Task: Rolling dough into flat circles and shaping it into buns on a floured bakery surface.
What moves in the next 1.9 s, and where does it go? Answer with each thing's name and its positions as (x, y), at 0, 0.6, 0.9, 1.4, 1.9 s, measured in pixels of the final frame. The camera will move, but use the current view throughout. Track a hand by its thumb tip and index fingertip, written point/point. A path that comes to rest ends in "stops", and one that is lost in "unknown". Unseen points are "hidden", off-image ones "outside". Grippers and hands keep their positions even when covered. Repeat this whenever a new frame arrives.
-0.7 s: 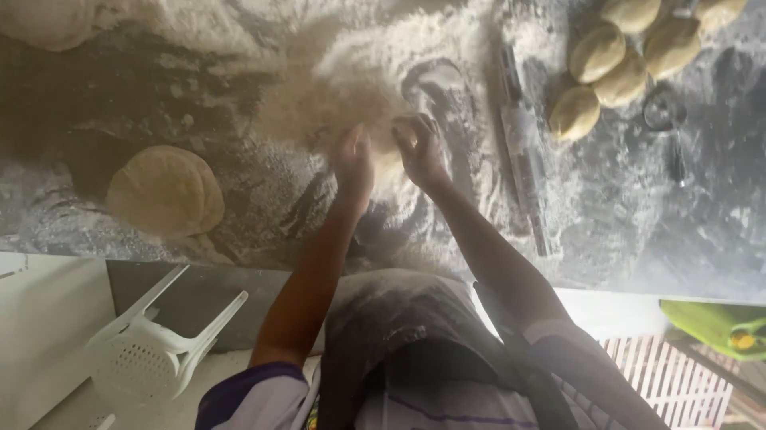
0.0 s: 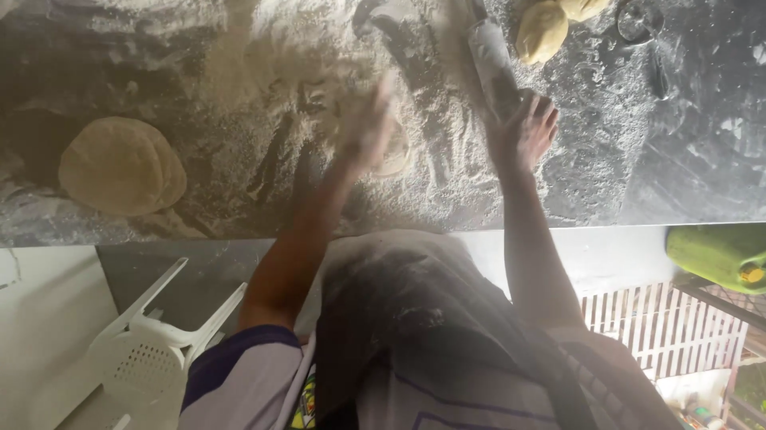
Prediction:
metal rolling pin: (493, 66) (387, 165) (387, 126) (387, 174) (375, 112)
left hand: (399, 114)/(394, 81) (295, 112)/(296, 114) (298, 64)/(290, 63) (300, 102)/(295, 97) (285, 73)/(274, 69)
right hand: (479, 105)/(519, 95) (457, 133)/(458, 148) (465, 110)/(460, 119) (460, 134)/(456, 140) (449, 80)/(449, 89)

